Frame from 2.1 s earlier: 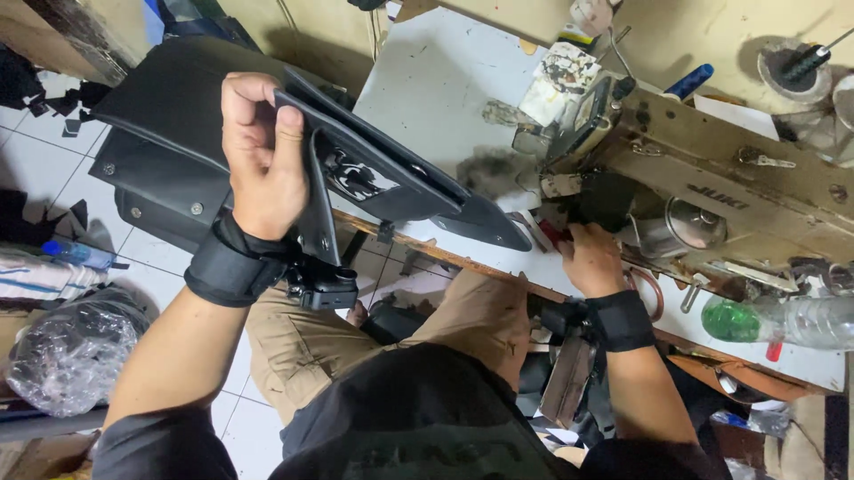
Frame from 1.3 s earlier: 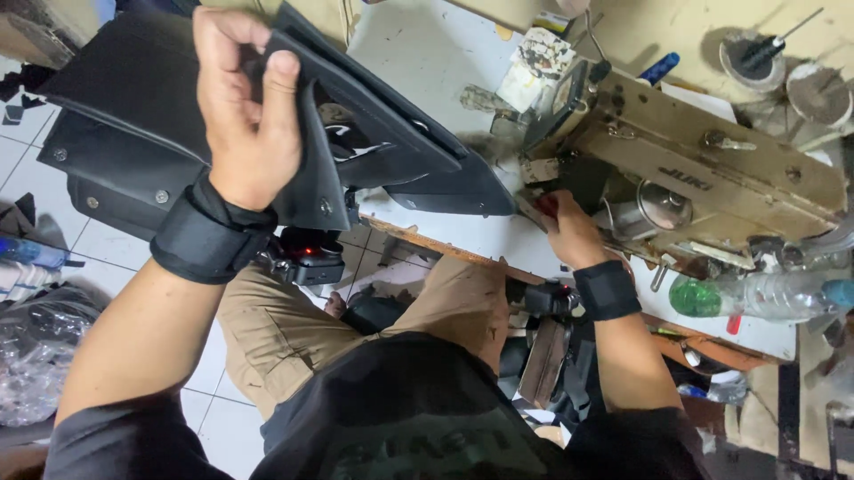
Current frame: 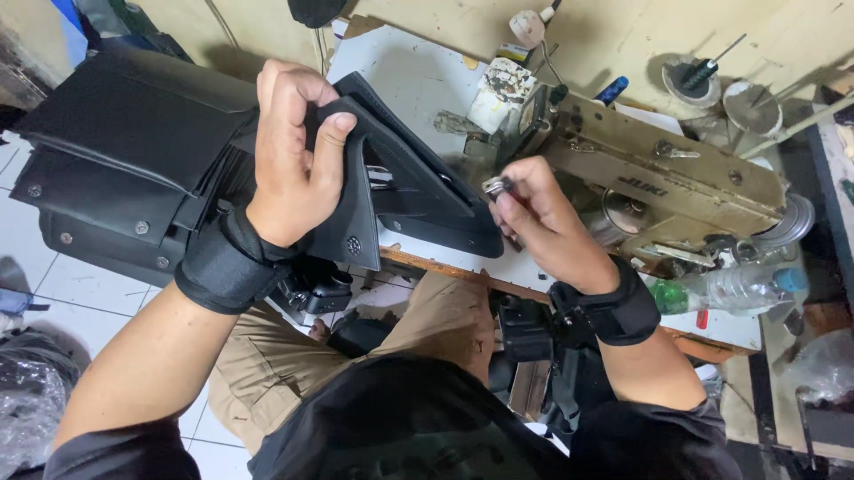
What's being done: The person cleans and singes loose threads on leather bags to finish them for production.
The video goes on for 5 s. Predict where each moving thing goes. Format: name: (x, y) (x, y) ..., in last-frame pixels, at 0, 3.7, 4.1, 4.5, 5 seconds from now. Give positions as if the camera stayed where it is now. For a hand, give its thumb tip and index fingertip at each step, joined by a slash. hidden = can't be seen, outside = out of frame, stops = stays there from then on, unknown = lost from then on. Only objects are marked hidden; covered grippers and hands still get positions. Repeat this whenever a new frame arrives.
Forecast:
black leather bag: (400, 180) hidden hidden hidden (555, 213)
red lighter: (499, 192) (573, 245) stops
black strap with metal clip: hidden hidden (574, 364) (659, 350) (662, 306)
right hand: (506, 195)/(502, 192) (555, 325)/(558, 324) (586, 351)/(585, 341) (667, 340)/(675, 337) (679, 283)/(687, 276)

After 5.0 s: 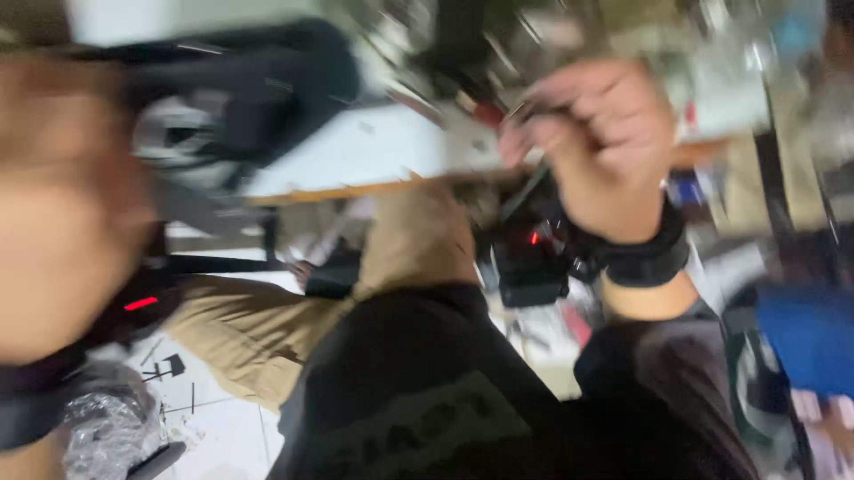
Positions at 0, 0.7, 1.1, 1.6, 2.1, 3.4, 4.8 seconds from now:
black leather bag: (213, 107) (134, 189) (109, 176) (133, 141) (117, 132) (119, 156) (229, 214)
black strap with metal clip: (527, 167) (155, 127) (167, 132) (194, 53) (127, 52) (91, 95) hidden
left hand: (188, 130)/(188, 77) (100, 165)/(81, 138) (80, 176)/(45, 132) (22, 159)/outside (1, 112)/(6, 87) (57, 94)/(49, 87) (129, 322)/(111, 303)
right hand: (542, 119)/(552, 102) (163, 127)/(146, 115) (158, 134)/(144, 132) (173, 80)/(166, 59) (115, 67)/(98, 39) (115, 130)/(38, 76) (324, 146)/(304, 132)

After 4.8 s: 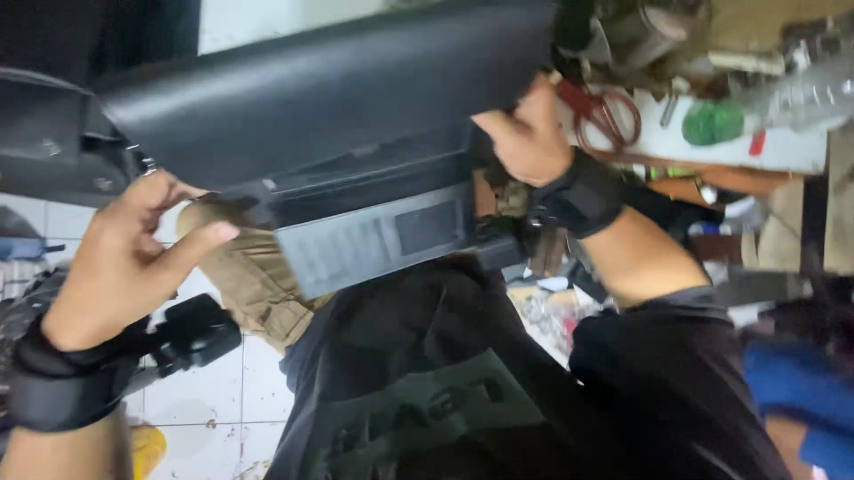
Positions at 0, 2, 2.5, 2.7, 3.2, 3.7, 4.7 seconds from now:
black leather bag: (347, 140) (558, 327) (551, 320) (551, 320) hidden hidden hidden
black leather bag: (53, 53) (53, 53) (53, 53) (53, 53) (53, 53) (92, 88) (110, 76)
right hand: (466, 99)/(452, 78) (573, 331)/(579, 321) (587, 304)/(594, 297) (573, 245)/(575, 237) (540, 250)/(541, 244) (383, 191)/(365, 166) (329, 109)/(324, 98)

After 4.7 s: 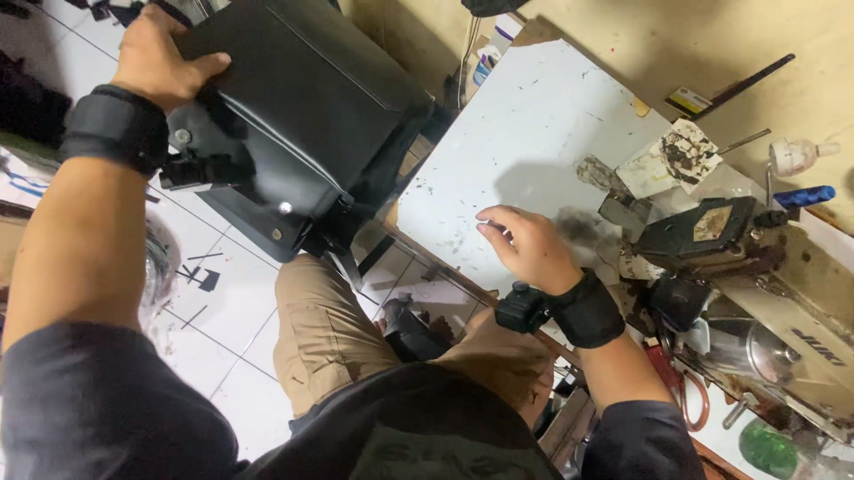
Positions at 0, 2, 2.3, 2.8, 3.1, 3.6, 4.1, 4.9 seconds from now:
black leather bag: (300, 100) hidden (481, 158) (501, 163) (565, 206) (524, 232) (491, 244) (484, 237)
right hand: (481, 228)/(479, 217) (611, 288)/(615, 272) (607, 293)/(618, 275) (607, 282)/(624, 253) (605, 229)/(665, 170) (594, 234)/(607, 206) (611, 221)/(601, 215) (610, 200)/(614, 190)

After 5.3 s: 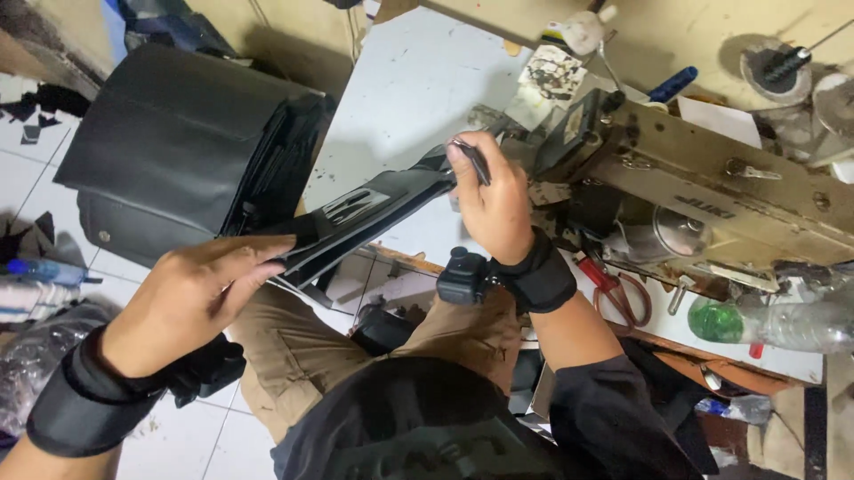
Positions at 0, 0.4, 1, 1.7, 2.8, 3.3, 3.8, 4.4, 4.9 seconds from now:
black leather bag: (367, 213) (368, 215) (400, 247) (399, 213) (361, 224) (362, 226) (360, 230) (356, 232) (367, 234)
red lighter: (590, 271) (590, 271) (590, 271) (590, 271) (435, 201) (412, 187) (403, 200) (410, 195) (419, 183)
left hand: (275, 275)/(279, 251) (274, 273)/(283, 246) (420, 190)/(442, 147) (355, 123)/(363, 112) (372, 172)/(379, 143) (371, 174)/(376, 141) (370, 176)/(375, 143) (370, 180)/(378, 152) (382, 193)/(390, 183)
right hand: (452, 150)/(458, 140) (453, 151)/(456, 147) (405, 179)/(415, 167) (540, 228)/(553, 205) (454, 170)/(428, 201) (423, 159)/(409, 189) (415, 170)/(405, 208) (421, 164)/(405, 196) (428, 163)/(433, 185)

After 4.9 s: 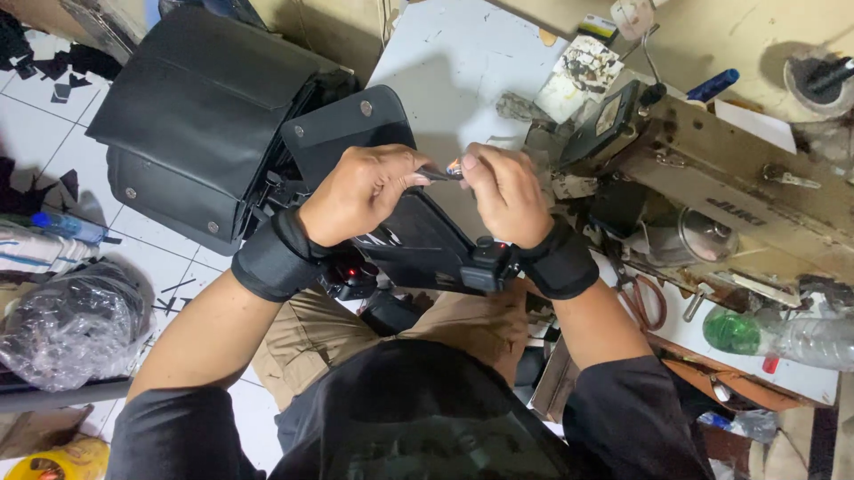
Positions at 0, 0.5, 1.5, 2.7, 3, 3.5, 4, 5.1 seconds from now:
black leather bag: (400, 220) (410, 223) (415, 154) (425, 150) (426, 123) (414, 145) (390, 138) (421, 150)
red lighter: (460, 173) (470, 184) (538, 194) (613, 136) (554, 184) (490, 191) (447, 138) (534, 184)
left hand: (419, 180)/(429, 171) (422, 174)/(426, 170) (302, 5)/(304, 21) (352, 152)/(344, 170) (337, 113)/(331, 150) (343, 107)/(356, 134) (333, 194)/(321, 161) (315, 162)/(314, 157)
right hand: (469, 154)/(469, 177) (453, 177)/(452, 161) (503, 191)/(503, 180) (573, 122)/(558, 127) (544, 158)/(543, 155) (486, 172)/(473, 158) (478, 138)/(457, 123) (523, 166)/(523, 152)

